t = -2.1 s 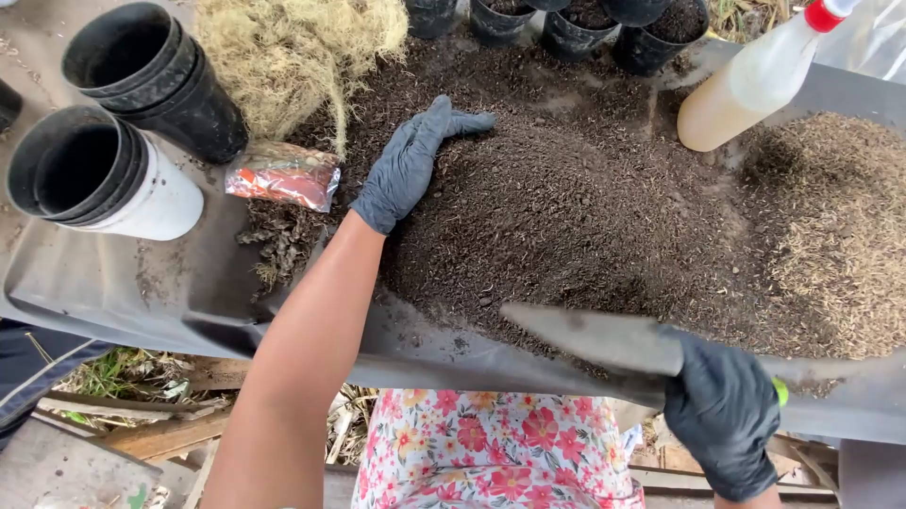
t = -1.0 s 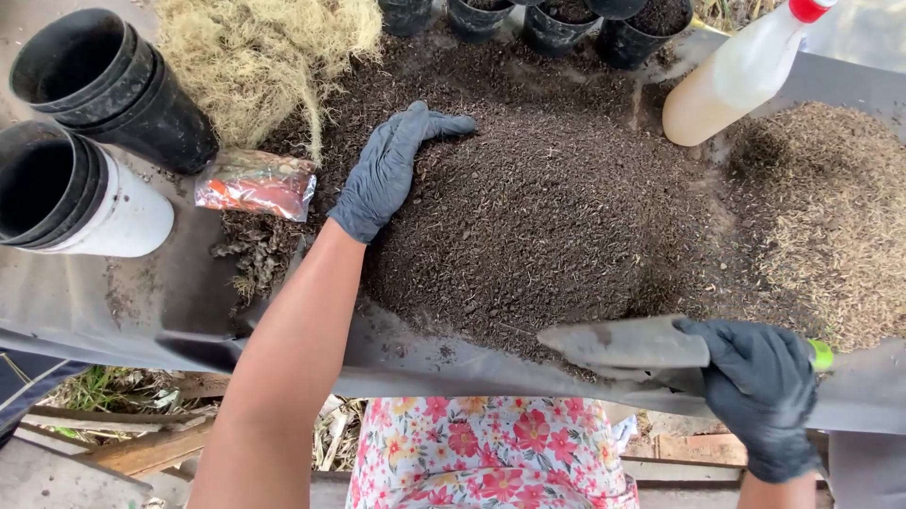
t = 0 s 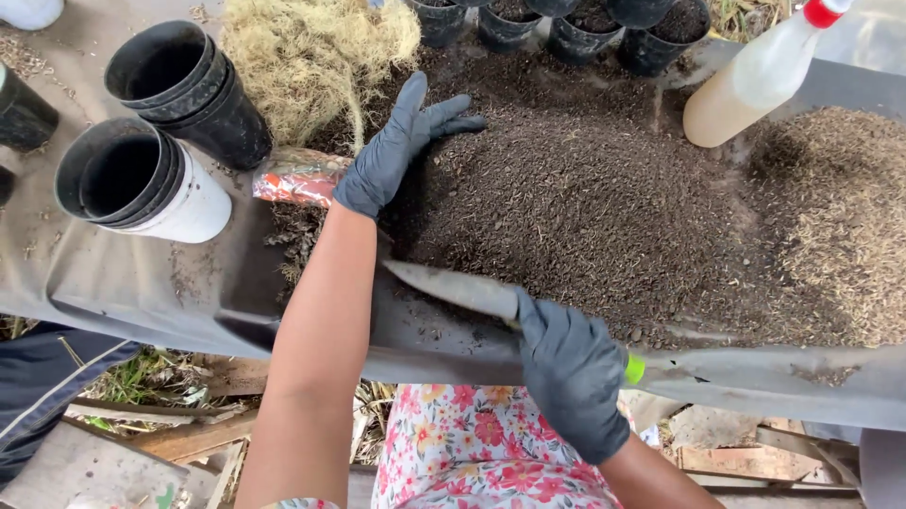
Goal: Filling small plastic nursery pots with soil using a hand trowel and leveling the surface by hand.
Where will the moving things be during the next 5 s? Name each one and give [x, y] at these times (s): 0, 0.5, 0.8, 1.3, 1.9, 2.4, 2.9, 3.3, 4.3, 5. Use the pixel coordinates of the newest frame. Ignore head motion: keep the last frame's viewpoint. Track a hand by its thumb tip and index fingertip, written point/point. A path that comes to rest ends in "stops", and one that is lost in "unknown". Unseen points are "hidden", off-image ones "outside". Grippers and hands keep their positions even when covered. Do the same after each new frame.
metal hand trowel with green-tipped handle: [507, 304] [649, 251] [649, 292] [764, 234] [699, 153] [669, 154] [690, 133] [691, 157] [683, 151] [589, 114]
mound of dark potting soil: [559, 219] [540, 223] [548, 218] [543, 222] [547, 219] [546, 217] [569, 219] [568, 233] [561, 221] [543, 222]
left hand: [408, 84]/[472, 96] [459, 117]/[482, 101] [478, 139]/[497, 111] [479, 141]/[496, 110] [495, 136]/[506, 107] [497, 123]/[479, 87] [540, 131]/[546, 78] [594, 223]/[585, 137] [511, 107]/[534, 77] [442, 117]/[435, 74]
right hand: [520, 299]/[543, 326] [644, 267]/[661, 269] [651, 300]/[653, 291] [765, 237]/[774, 275] [701, 192]/[722, 174] [658, 175]/[674, 161] [688, 168]/[701, 144] [688, 171]/[709, 157] [686, 159]/[700, 138] [597, 127]/[598, 103]

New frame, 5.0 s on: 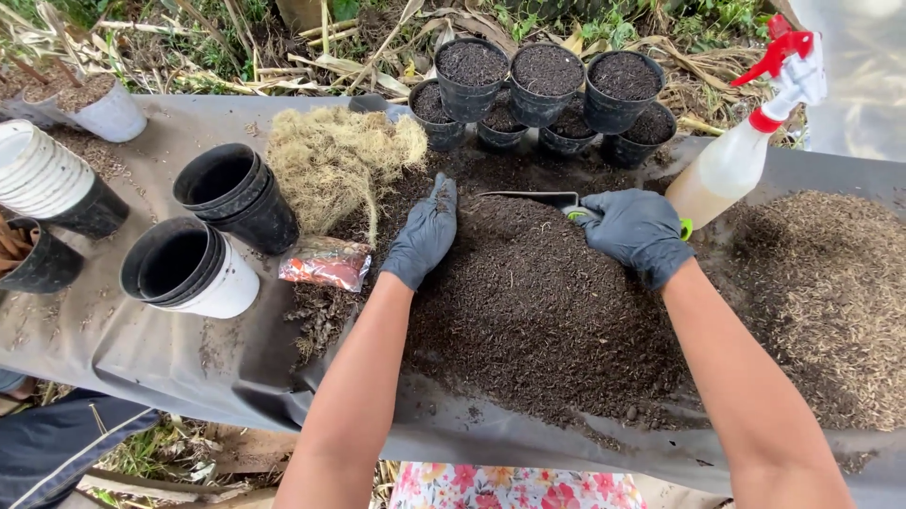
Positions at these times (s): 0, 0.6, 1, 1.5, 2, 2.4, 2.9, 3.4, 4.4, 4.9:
metal hand trowel with green-tipped handle: [572, 206] [654, 266] [730, 317] [686, 407] [619, 404] [635, 330] [540, 352] [676, 396] [697, 317] [729, 282]
mound of dark potting soil: [538, 301] [547, 320] [553, 308] [546, 310] [548, 299] [547, 302] [554, 290] [549, 292] [558, 297] [545, 299]
left hand: [446, 209]/[440, 174] [500, 234]/[522, 214] [487, 251]/[513, 231] [479, 232]/[506, 224] [457, 205]/[502, 207] [447, 201]/[499, 208] [431, 202]/[483, 215] [483, 254]/[481, 224] [471, 240]/[445, 214] [479, 193]/[473, 185]
right hand: [579, 218]/[580, 197] [670, 269]/[658, 252] [740, 328]/[744, 303] [703, 420]/[723, 407] [662, 425]/[625, 382] [628, 354]/[643, 334] [560, 378]/[554, 336] [704, 403]/[680, 379] [687, 336]/[698, 333] [727, 293]/[744, 292]

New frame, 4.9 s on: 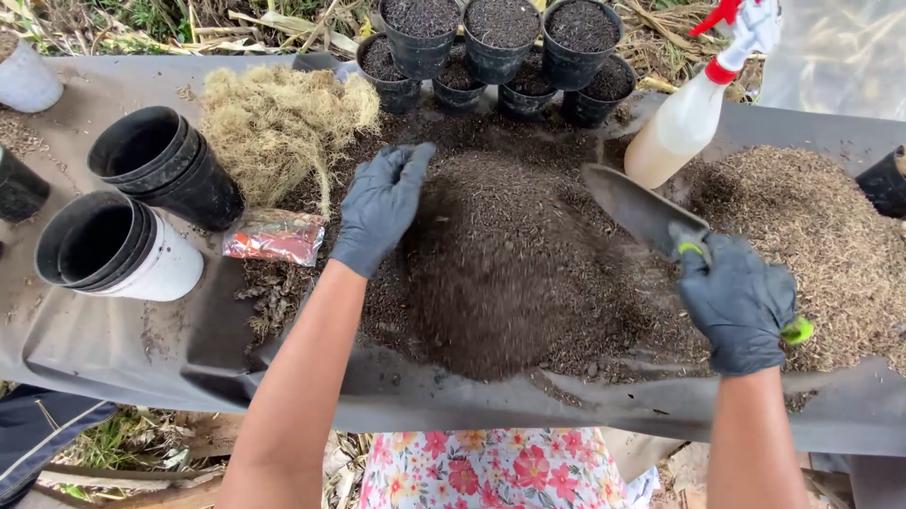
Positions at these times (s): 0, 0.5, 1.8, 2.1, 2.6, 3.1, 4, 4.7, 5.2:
mound of dark potting soil: [507, 266] [506, 270] [505, 282] [510, 277] [508, 285] [498, 280] [502, 278] [508, 271] [503, 278]
left hand: [434, 157]/[428, 150] [449, 145]/[444, 129] [470, 274]/[475, 208] [461, 205]/[467, 184] [495, 185]/[494, 144] [439, 284]/[438, 202] [460, 282]/[425, 177] [449, 221]/[438, 157] [485, 151]/[476, 128]
right hand: [683, 251]/[699, 249] [569, 190]/[577, 152] [538, 292]/[519, 234] [549, 228]/[543, 206] [528, 187]/[531, 166] [545, 256]/[533, 219] [531, 273]/[522, 232] [557, 229]/[580, 178] [490, 149]/[493, 139]

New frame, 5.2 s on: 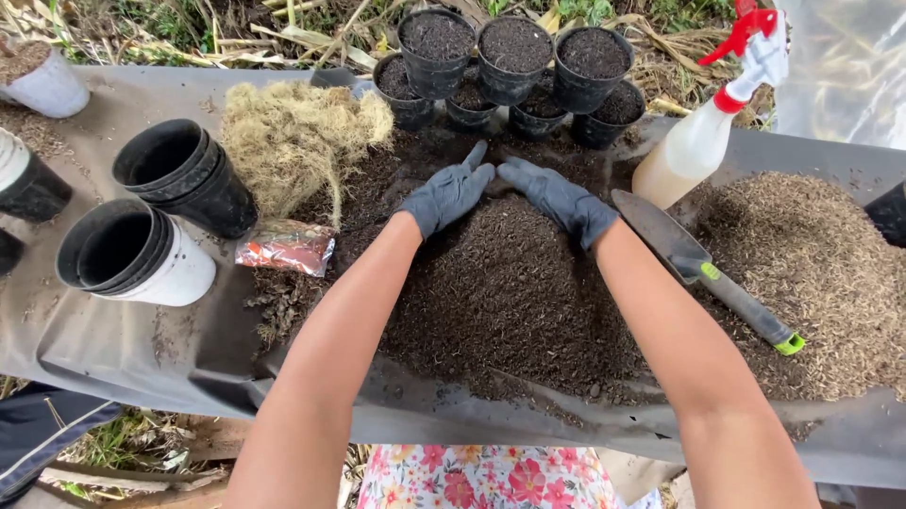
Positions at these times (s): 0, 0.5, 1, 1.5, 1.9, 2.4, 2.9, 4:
small black plastic nursery pot: [166, 160] [166, 160] [166, 160] [166, 160] [166, 160] [166, 160] [164, 160] [370, 257]
left hand: [492, 169]/[484, 147] [446, 195]/[450, 173] [459, 221]/[453, 172] [475, 273]/[478, 234] [494, 275]/[484, 219] [338, 242]/[332, 226] [156, 179]/[146, 166] [360, 256]/[355, 240]
right hand: [497, 168]/[501, 158] [521, 160]/[514, 154] [469, 233]/[450, 207] [556, 287]/[538, 270] [549, 258]/[560, 227] [665, 285]/[689, 264] [699, 298]/[730, 280] [704, 294]/[724, 277]

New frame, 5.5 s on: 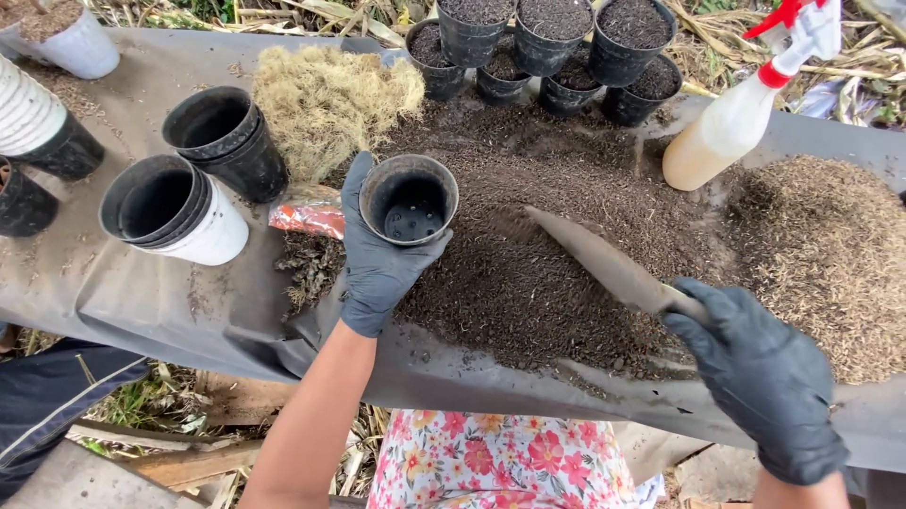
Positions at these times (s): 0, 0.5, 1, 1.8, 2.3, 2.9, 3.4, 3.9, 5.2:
metal hand trowel with green-tipped handle: [662, 297] [753, 263] [665, 201] [553, 228] [626, 155] [617, 169] [634, 304] [567, 361] [646, 274]
small black plastic nursery pot: [409, 202] [411, 204] [408, 195] [379, 188] [383, 191] [361, 185] [365, 190] [362, 192] [396, 198]
mound of dark potting soil: [538, 266] [541, 261] [534, 255] [515, 262] [533, 262] [525, 255] [533, 260] [528, 243] [545, 253]
left hand: [386, 196]/[394, 164] [372, 173]/[410, 168] [382, 181]/[401, 157] [325, 145]/[379, 156] [333, 161]/[385, 147] [319, 174]/[332, 153] [318, 180]/[337, 157] [374, 216]/[313, 166] [347, 171]/[380, 162]
right hand: [676, 321]/[686, 280] [739, 274]/[780, 261] [667, 207]/[678, 221] [558, 232]/[577, 252] [623, 174]/[635, 178] [622, 190]/[620, 163] [633, 321]/[651, 285] [593, 370]/[571, 335] [636, 293]/[644, 283]

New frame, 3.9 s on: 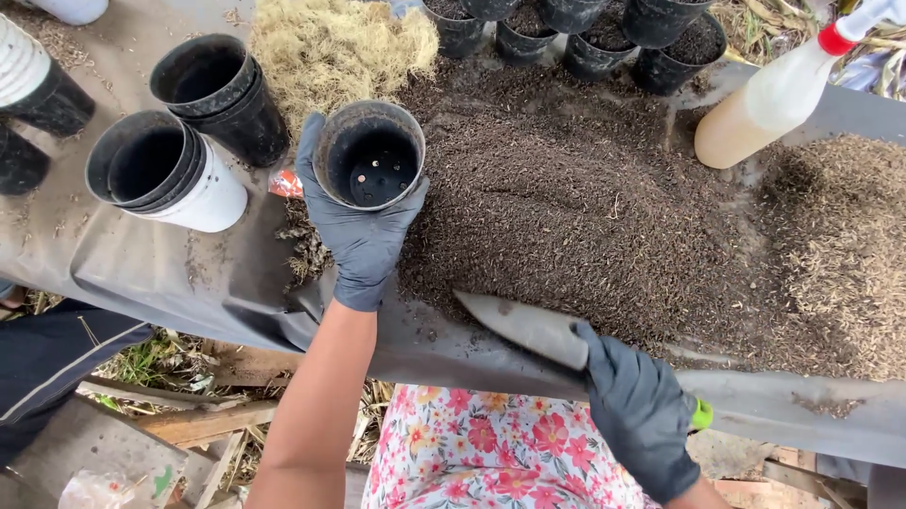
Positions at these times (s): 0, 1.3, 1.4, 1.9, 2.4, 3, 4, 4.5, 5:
metal hand trowel with green-tipped handle: [580, 345] [673, 258] [708, 271] [665, 284] [817, 237] [681, 203] [683, 208] [684, 154] [663, 164]
small black plastic nursery pot: [369, 157] [406, 165] [411, 167] [415, 167] [398, 191] [471, 186] [486, 192] [499, 191] [501, 197]
mound of dark potting soil: [545, 219] [564, 230] [563, 234] [568, 237] [561, 232] [583, 238] [585, 240] [593, 262] [593, 262]
left hand: [382, 185]/[316, 127] [353, 133]/[389, 125] [362, 134]/[402, 126] [373, 136]/[408, 127] [442, 225]/[375, 149] [492, 225]/[458, 144] [514, 232]/[469, 149] [526, 229]/[483, 143] [531, 231]/[494, 144]
right hand: [607, 355]/[587, 319] [661, 278]/[669, 267] [689, 290]/[702, 277] [688, 304]/[673, 259] [809, 251]/[839, 242] [662, 208]/[676, 217] [717, 223]/[710, 202] [707, 167]/[743, 151] [720, 170]/[751, 168]

